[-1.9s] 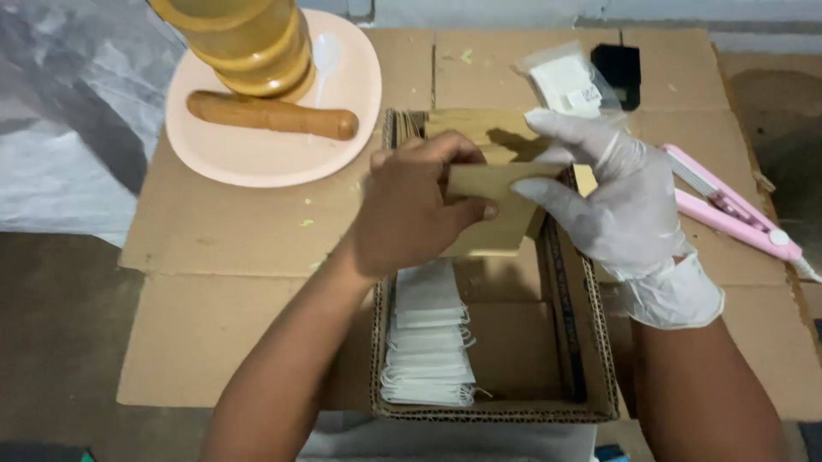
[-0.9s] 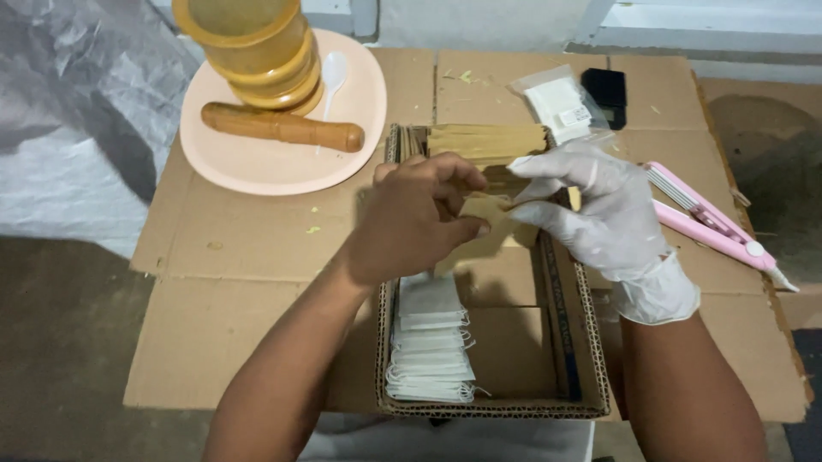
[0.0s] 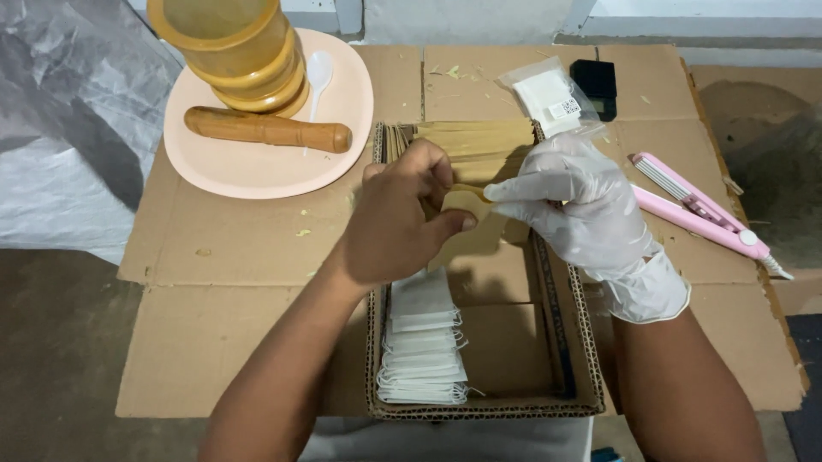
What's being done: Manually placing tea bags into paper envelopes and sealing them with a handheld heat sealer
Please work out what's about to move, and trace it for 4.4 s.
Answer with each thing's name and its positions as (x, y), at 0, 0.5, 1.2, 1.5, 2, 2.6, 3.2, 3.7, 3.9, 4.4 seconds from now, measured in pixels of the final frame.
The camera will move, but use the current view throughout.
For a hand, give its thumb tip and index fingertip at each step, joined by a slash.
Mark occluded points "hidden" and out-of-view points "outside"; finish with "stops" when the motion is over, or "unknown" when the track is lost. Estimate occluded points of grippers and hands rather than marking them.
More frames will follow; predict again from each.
brown paper envelope: (478, 226) (481, 223) (482, 224) (486, 236) (490, 247) (493, 241) (492, 234) stops
white tea bag: hidden hidden hidden (478, 201) (478, 208) (476, 196) (545, 127) (525, 155) (526, 153) (537, 159)
left hand: (477, 223)/(446, 192) (463, 212)/(467, 204) (451, 208)/(457, 214) (463, 218)/(476, 224) (463, 229)/(477, 239) (462, 220)/(475, 232) (455, 215)/(475, 211) (454, 212)/(476, 206) (460, 212)/(479, 200) (466, 212)/(455, 173)
right hand: (493, 201)/(490, 197) (497, 195)/(493, 197) (506, 193)/(493, 185) (506, 173)/(509, 161) (474, 212)/(490, 191) (499, 182)/(505, 182) (538, 167)/(575, 130) (533, 167)/(570, 139) (535, 172)/(569, 138) (540, 179)/(581, 79)

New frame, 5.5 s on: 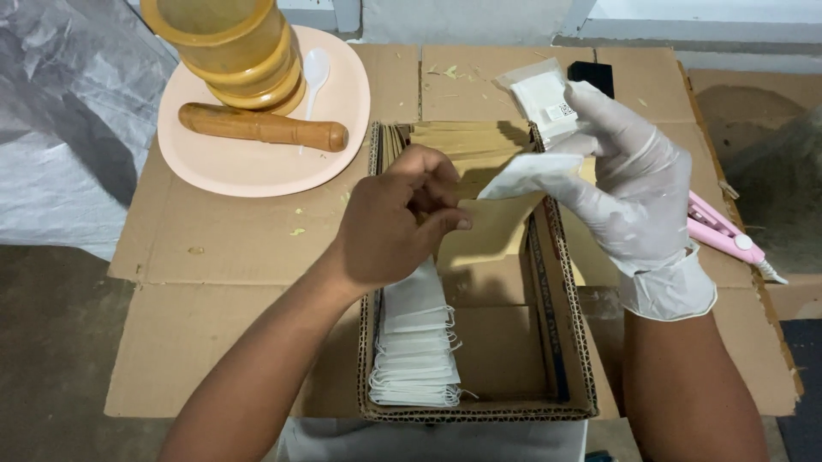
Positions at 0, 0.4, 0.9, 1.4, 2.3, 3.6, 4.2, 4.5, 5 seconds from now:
white tea bag: (527, 177) (517, 186) (505, 195) (504, 193) (500, 196) (495, 189) (503, 198) (507, 202) (538, 184)
left hand: (472, 222)/(452, 188) (472, 224)/(451, 191) (470, 219)/(450, 192) (468, 219)/(448, 193) (469, 215)/(447, 193) (467, 221)/(447, 194) (475, 230)/(441, 229) (477, 229)/(450, 227) (451, 235)/(468, 193)
right hand: (549, 176)/(571, 87) (528, 186)/(543, 111) (518, 193)/(527, 131) (531, 183)/(544, 127) (507, 203)/(517, 141) (491, 208)/(508, 138) (501, 203)/(508, 143) (500, 209)/(500, 155) (510, 199)/(531, 138)

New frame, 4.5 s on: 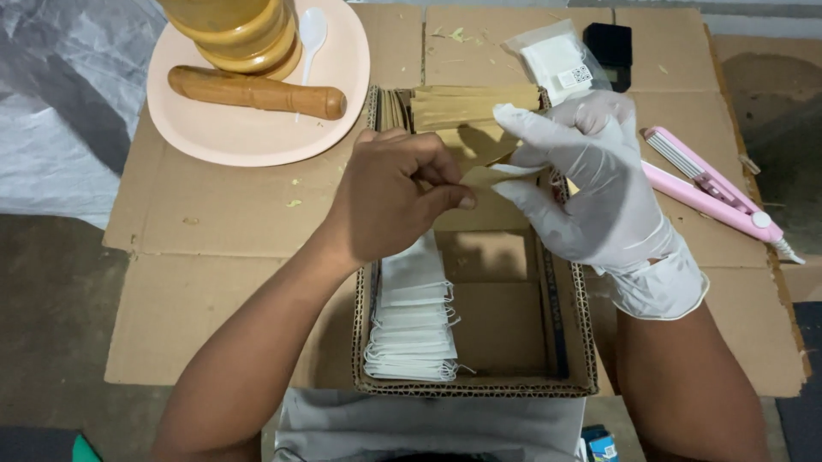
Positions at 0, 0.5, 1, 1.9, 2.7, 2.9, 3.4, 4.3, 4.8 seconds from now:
brown paper envelope: (485, 204) (492, 190) (498, 179) (496, 182) (490, 196) stops
white tea bag: (511, 169) (545, 150) hidden hidden hidden hidden hidden hidden hidden
left hand: (479, 199)/(451, 197) (453, 207)/(471, 163) (472, 215)/(481, 148) (457, 218)/(482, 165) (477, 205)/(448, 199) (475, 201)/(442, 198) (485, 204)/(491, 156) (464, 187)/(475, 176) (461, 187)/(463, 180)
right hand: (504, 178)/(505, 118) (515, 167)/(539, 98) (532, 160)/(544, 91) (514, 175)/(539, 104) (507, 179)/(508, 113) (500, 176)/(545, 85) (493, 192)/(504, 121) (502, 169)/(534, 95) (536, 157)/(549, 86)

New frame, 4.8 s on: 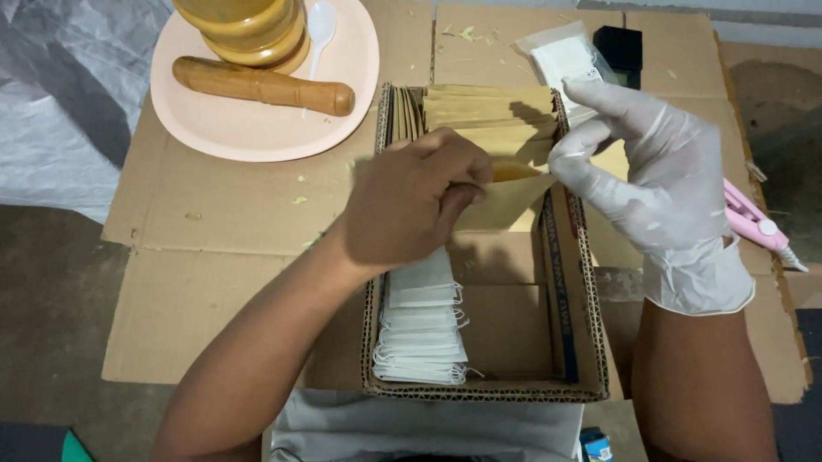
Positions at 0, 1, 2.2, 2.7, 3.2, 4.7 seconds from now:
left hand: (473, 187)/(478, 179) (485, 186)/(484, 187) (485, 186)/(470, 162) (485, 189)/(467, 160) (484, 188)/(462, 162) (473, 172)/(456, 146)
right hand: (554, 157)/(569, 85) (513, 194)/(509, 122) (507, 194)/(515, 117) (516, 182)/(557, 101) (553, 175)/(616, 56) (528, 159)/(526, 134)

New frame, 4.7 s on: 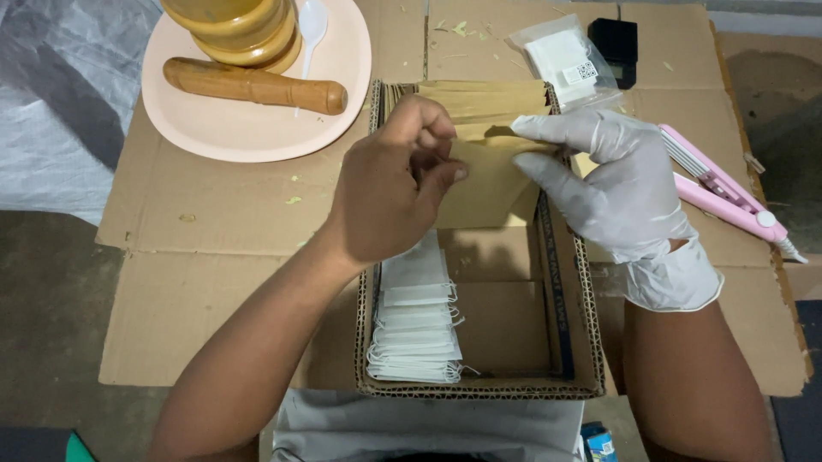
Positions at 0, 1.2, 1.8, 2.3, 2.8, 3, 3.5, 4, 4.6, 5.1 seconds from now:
pink handheld heat sealer: (719, 191) (719, 191) (719, 191) (719, 191) (719, 191) (755, 183) (716, 181) (739, 190) (594, 104) (583, 128)
left hand: (465, 168)/(447, 141) (460, 181)/(457, 154) (457, 187)/(453, 116) (502, 186)/(528, 102) (657, 169)/(644, 167) (671, 187)/(700, 170) (719, 197)/(699, 166) (657, 191)/(679, 154) (459, 191)/(455, 93) (466, 176)/(456, 146)
right hand: (520, 154)/(517, 128) (505, 190)/(507, 144) (511, 170)/(535, 107) (539, 190)/(545, 118) (743, 186)/(738, 127) (743, 196)/(768, 151) (692, 216)/(714, 171) (720, 230)/(772, 140) (577, 145)/(576, 60) (549, 161)/(576, 81)

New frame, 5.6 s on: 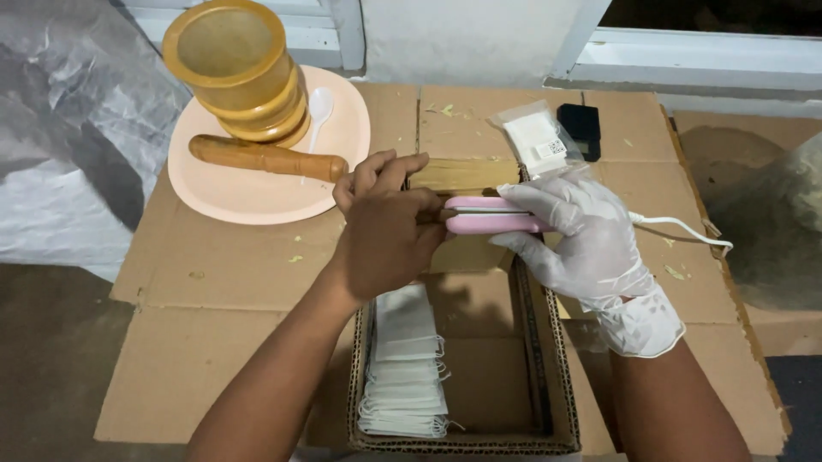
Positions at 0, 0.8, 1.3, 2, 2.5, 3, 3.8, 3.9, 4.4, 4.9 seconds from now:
brown paper envelope: (465, 249) (469, 249) (467, 251) (468, 251) (478, 256) (470, 256) (476, 254) (474, 255) (479, 257) (487, 260)
pink handheld heat sealer: (514, 216) (513, 217) (508, 220) (511, 221) (520, 221) (500, 225) (513, 231) (511, 234) stops
left hand: (443, 230)/(450, 211) (453, 233)/(451, 229) (454, 234)/(440, 243) (454, 237)/(445, 239) (472, 244)/(461, 187) (463, 239)/(470, 207) (464, 248)/(473, 188) (463, 253)/(473, 197) (468, 257)/(494, 215) (468, 264)/(499, 216)
right hand: (495, 233)/(504, 192) (499, 233)/(510, 193) (500, 234)/(506, 197) (502, 240)/(511, 198) (518, 224)/(515, 201) (498, 234)/(503, 208) (507, 233)/(513, 215) (503, 234)/(511, 220) (505, 236)/(510, 238) (514, 240)/(515, 229)

